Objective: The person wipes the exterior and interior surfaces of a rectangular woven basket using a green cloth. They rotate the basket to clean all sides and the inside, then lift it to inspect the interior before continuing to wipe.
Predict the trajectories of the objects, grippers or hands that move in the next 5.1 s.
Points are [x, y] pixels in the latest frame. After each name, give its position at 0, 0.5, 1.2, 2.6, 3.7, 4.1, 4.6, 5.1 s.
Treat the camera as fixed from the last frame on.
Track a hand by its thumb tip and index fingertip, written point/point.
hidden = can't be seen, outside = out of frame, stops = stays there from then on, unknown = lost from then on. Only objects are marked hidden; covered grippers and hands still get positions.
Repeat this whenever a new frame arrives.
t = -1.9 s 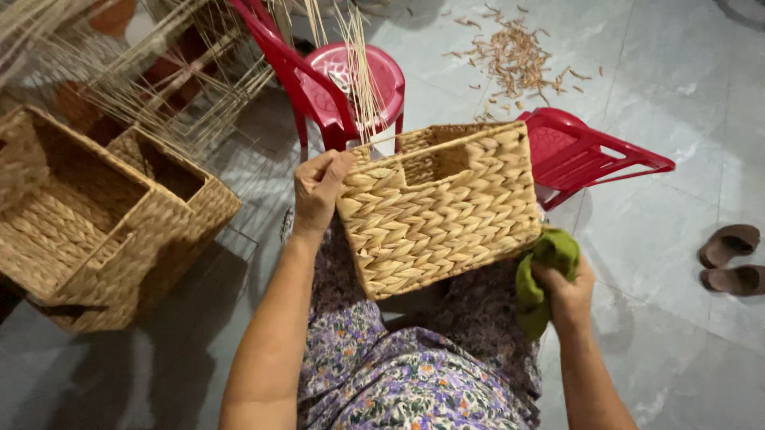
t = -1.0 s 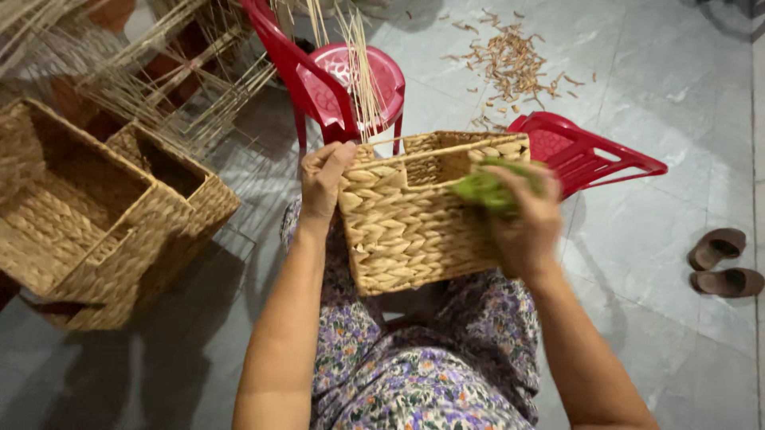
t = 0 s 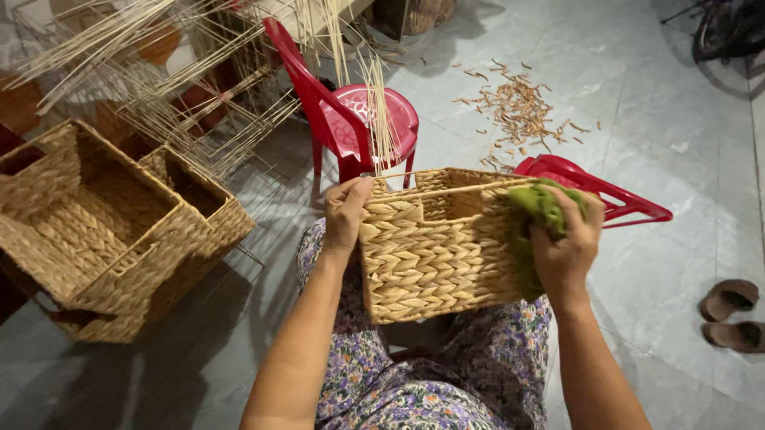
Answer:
green cloth: [538, 221] [357, 279] [451, 272] [387, 298] [355, 283] [524, 238] [413, 267] [485, 259]
left hand: [366, 180]/[367, 202] [357, 173]/[356, 198] [360, 172]/[359, 200] [354, 175]/[358, 199] stops
right hand: [533, 212]/[543, 183] [370, 297]/[359, 263] [443, 283]/[449, 254] [380, 308]/[380, 282] [360, 301]/[346, 268] [505, 236]/[524, 207] [400, 279]/[404, 251] [467, 269]/[483, 238]

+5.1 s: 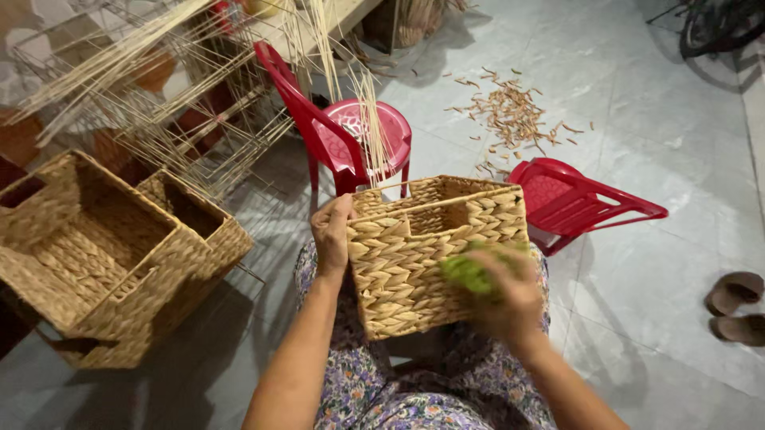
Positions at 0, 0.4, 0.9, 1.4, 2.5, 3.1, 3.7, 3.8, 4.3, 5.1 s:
rectangular woven basket: [439, 257] [436, 258] [438, 257] [436, 257] [436, 263] [436, 258] [436, 260] [437, 257] [429, 252] [373, 256]
green cloth: [476, 272] [436, 287] [430, 298] [416, 280] [420, 258] [497, 233] [369, 318] [399, 310] [524, 293] [563, 264]
left hand: [344, 199]/[349, 225] [340, 198]/[346, 225] [343, 199]/[348, 224] [336, 197]/[346, 221] [337, 201]/[346, 225] [343, 200]/[351, 227] [338, 200]/[346, 227] [341, 199]/[349, 225] [513, 207]/[505, 188] [315, 188]/[319, 184]
right hand: [459, 282]/[472, 251] [426, 299]/[434, 267] [420, 306]/[423, 281] [406, 293]/[411, 262] [411, 269]/[411, 236] [488, 237]/[501, 208] [367, 339]/[363, 305] [388, 326]/[390, 295] [520, 289]/[531, 266] [566, 242]/[554, 232]

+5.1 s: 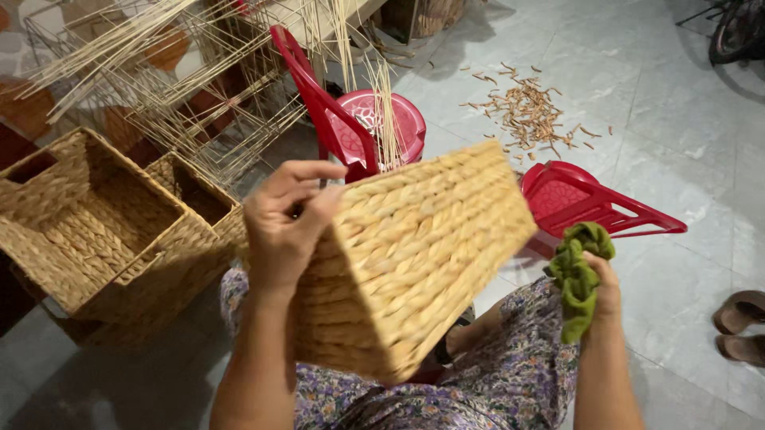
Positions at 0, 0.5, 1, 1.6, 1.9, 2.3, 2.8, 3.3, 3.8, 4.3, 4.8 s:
rectangular woven basket: [388, 263] [427, 248] [428, 256] stops
green cloth: [578, 275] [543, 305] [548, 310] [339, 235] [482, 217] [447, 221] [478, 222] [395, 240] [431, 258] [424, 268] [408, 281]
left hand: [332, 187]/[337, 184] [327, 174]/[331, 191] [330, 200]/[338, 211] [323, 198]/[334, 213] [334, 197]/[338, 209] [335, 196]/[336, 211] [335, 199]/[334, 217] stops
right hand: [583, 253]/[571, 241] [551, 288]/[545, 275] [551, 291]/[554, 268] [351, 253]/[339, 217] [482, 225]/[488, 198] [445, 226]/[454, 205] [477, 222]/[486, 197] [403, 256]/[401, 225] [429, 270]/[437, 242] [418, 286]/[431, 252] [406, 289]/[410, 264]

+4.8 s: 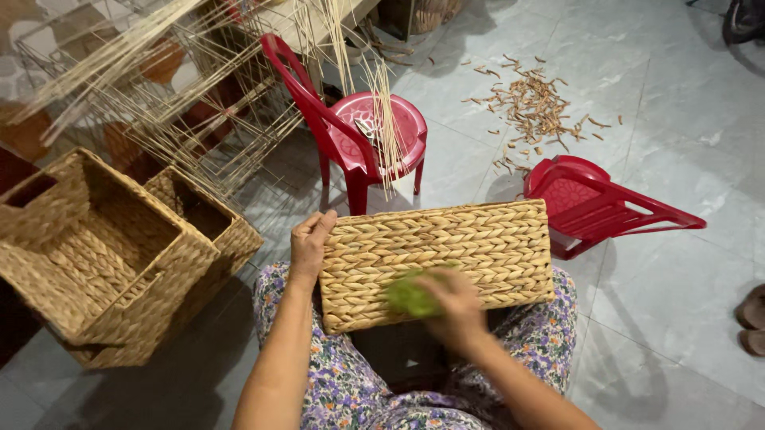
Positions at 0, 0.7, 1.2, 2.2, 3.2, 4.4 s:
green cloth: [412, 295] [349, 292] [504, 258] [518, 238] [515, 229] [531, 233]
right hand: [411, 303]/[413, 278] [356, 306]/[354, 274] [498, 256]/[513, 233] [515, 232]/[526, 214] [512, 219]/[524, 200] [529, 231]/[544, 214]

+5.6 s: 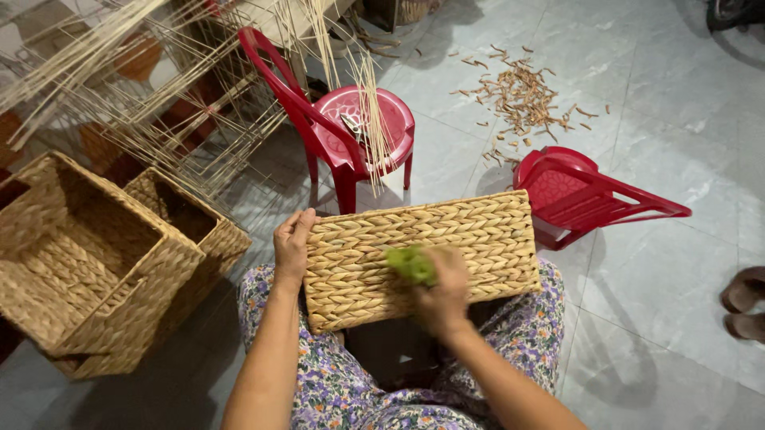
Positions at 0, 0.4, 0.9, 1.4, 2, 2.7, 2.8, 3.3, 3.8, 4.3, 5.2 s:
green cloth: [410, 265] [365, 283] [427, 241] [386, 239] [422, 228] [505, 231] [468, 237] [338, 266] [482, 247] [322, 312] [311, 275]
right hand: [401, 269]/[414, 251] [366, 299]/[368, 262] [429, 247]/[436, 224] [387, 249]/[392, 224] [424, 231]/[429, 208] [502, 232]/[517, 206] [470, 235]/[480, 215] [336, 281]/[344, 249] [477, 244]/[490, 230] [326, 323]/[325, 292] [319, 293]/[314, 256]

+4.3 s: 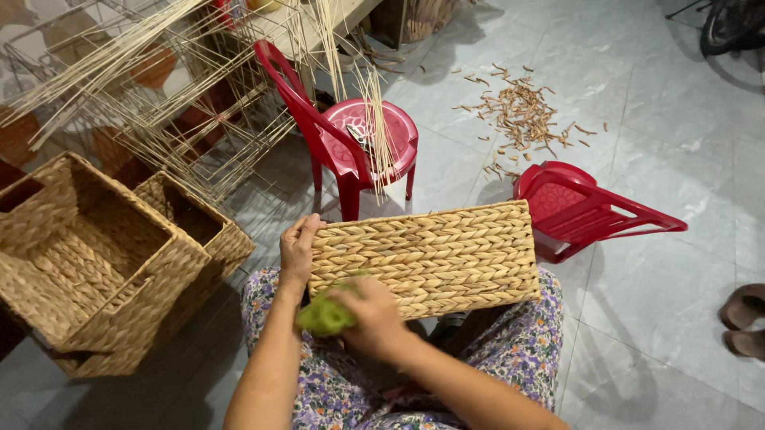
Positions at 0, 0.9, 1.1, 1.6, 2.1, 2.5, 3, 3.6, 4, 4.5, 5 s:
green cloth: [327, 313] [318, 277] [349, 260] [507, 242] [325, 303] [526, 264] [318, 286] [508, 231] [312, 263] [532, 235] [340, 299]
left hand: [314, 217]/[325, 227] [315, 214]/[327, 228] [316, 217]/[326, 227] [318, 213]/[329, 226] [313, 215]/[325, 227] [319, 216]/[330, 228] [313, 214]/[324, 223] [317, 214]/[328, 226] [299, 214]/[322, 226] [320, 215]/[330, 226] [314, 214]/[326, 225]
right hand: [331, 324]/[331, 293] [324, 294]/[321, 258] [350, 273]/[353, 240] [502, 231]/[519, 218] [328, 317]/[328, 282] [521, 259]/[533, 240] [325, 301]/[322, 266] [501, 230]/[522, 210] [323, 278]/[318, 244] [531, 227]/[544, 205] [358, 310]/[350, 278]

